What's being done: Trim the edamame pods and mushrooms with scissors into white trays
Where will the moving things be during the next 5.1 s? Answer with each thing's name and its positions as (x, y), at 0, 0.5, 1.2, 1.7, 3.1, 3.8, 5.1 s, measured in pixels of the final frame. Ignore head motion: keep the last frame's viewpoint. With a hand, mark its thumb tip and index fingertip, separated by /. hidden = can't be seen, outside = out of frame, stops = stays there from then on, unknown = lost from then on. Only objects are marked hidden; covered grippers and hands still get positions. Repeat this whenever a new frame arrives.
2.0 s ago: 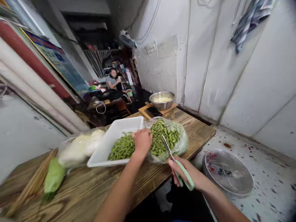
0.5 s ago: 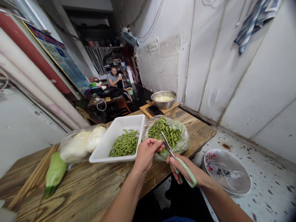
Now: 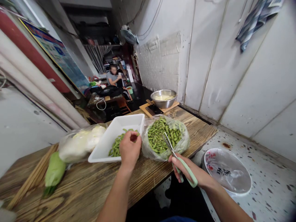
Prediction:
left hand: (141, 136)/(140, 135) (154, 132)/(157, 133) (164, 144)/(163, 142) (163, 142)/(159, 141) (143, 134)/(144, 132) (162, 133)/(162, 138) (161, 139)/(157, 139)

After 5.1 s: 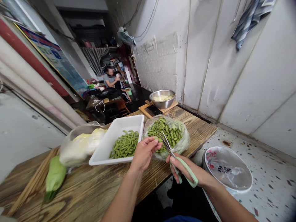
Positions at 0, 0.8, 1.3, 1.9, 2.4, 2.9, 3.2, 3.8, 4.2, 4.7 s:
green edamame pod: hidden hidden hidden (160, 141) (161, 143) (160, 142) (162, 142) (142, 141) hidden hidden
left hand: (161, 139)/(158, 139) (136, 136)/(138, 132) (148, 133)/(150, 137) (161, 142)/(162, 140) (162, 143)/(163, 143) (162, 140)/(158, 141) (163, 140)/(159, 143) (146, 140)/(144, 139) (152, 133)/(153, 137) (154, 134)/(155, 134)
right hand: (170, 157)/(172, 167) (174, 154)/(169, 163) (173, 156)/(167, 155) (169, 160)/(171, 159) (168, 161)/(174, 165) (170, 159)/(174, 164) (168, 160)/(174, 168) (167, 160)/(175, 167) (169, 161)/(173, 167) (170, 157)/(176, 164)

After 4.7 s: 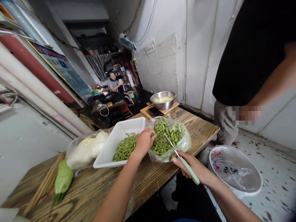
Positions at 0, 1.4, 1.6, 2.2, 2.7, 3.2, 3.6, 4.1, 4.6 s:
green edamame pod: (154, 134) (163, 145) (159, 145) (162, 147) hidden hidden hidden hidden hidden
green edamame pod: hidden hidden hidden hidden hidden (162, 138) (163, 143) (164, 144) (158, 142)
left hand: (155, 135)/(156, 135) (165, 143)/(164, 144) (163, 143)/(162, 142) (165, 148)/(168, 154) (151, 133)/(153, 136) (161, 139)/(163, 139) (164, 144)/(165, 144) (167, 145)/(165, 144) (164, 143)/(162, 141)

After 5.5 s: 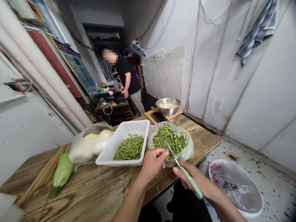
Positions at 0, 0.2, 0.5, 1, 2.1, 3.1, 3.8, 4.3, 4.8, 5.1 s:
green-handled scissors: (182, 169) (183, 169) (186, 164) (188, 161) (180, 162) (178, 160) (183, 157) (183, 159) (179, 159) (177, 159)
green edamame pod: (168, 154) (170, 155) (170, 148) hidden hidden hidden hidden hidden hidden hidden
left hand: (170, 151)/(168, 162) (172, 153)/(170, 163) (171, 148)/(172, 157) (151, 141)/(156, 142) (170, 148)/(167, 153) (165, 141)/(163, 145) (144, 140)/(145, 139) (163, 142)/(163, 145) (164, 138)/(164, 139) (164, 140)/(163, 140)
right hand: (172, 168)/(174, 174) (172, 169)/(176, 175) (175, 159)/(177, 170) (184, 155)/(179, 165) (171, 161)/(178, 170) (167, 158)/(174, 168) (177, 152)/(176, 163) (174, 152)/(176, 164) (170, 156)/(173, 165) (167, 156)/(173, 165)

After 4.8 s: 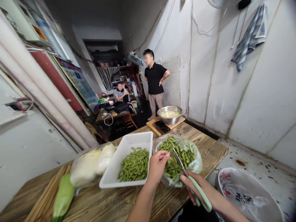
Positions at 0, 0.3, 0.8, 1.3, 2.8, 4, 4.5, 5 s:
green edamame pod: (168, 155) (168, 157) (170, 159) (174, 166) hidden hidden hidden hidden
green edamame pod: hidden hidden hidden hidden hidden (168, 157) (171, 162) hidden
left hand: (170, 153)/(170, 154) (171, 156)/(169, 155) (175, 160)/(171, 157) (177, 163)/(174, 166) (170, 162)/(172, 162) (171, 157)/(166, 157) (175, 161)/(170, 163) (143, 157)/(143, 151)
right hand: (179, 175)/(183, 184) (176, 176)/(183, 185) (175, 178)/(182, 186) (176, 182)/(187, 189) (183, 175)/(186, 185) (181, 176)/(186, 189) (176, 179)/(186, 189) (185, 176)/(181, 188)

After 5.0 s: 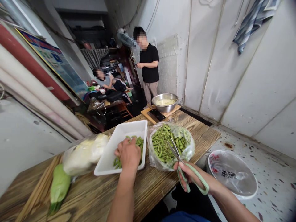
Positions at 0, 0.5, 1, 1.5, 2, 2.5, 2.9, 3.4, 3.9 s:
green edamame pod: hidden hidden (168, 143) (167, 148) (164, 146) (168, 152) (163, 151) hidden hidden
left hand: (137, 145)/(137, 139) (157, 134)/(157, 135) (168, 145)/(171, 144) (170, 150)/(169, 150) (167, 146)/(164, 146) (171, 148)/(167, 151) (165, 149)/(163, 150) (161, 141)/(165, 142) (160, 143)/(163, 145)
right hand: (178, 161)/(174, 172) (179, 162)/(180, 172) (175, 162)/(183, 171) (172, 164)/(182, 171) (172, 163)/(177, 173) (169, 166)/(176, 175) (175, 167)/(178, 177) (181, 163)/(176, 172) (180, 162)/(176, 171)

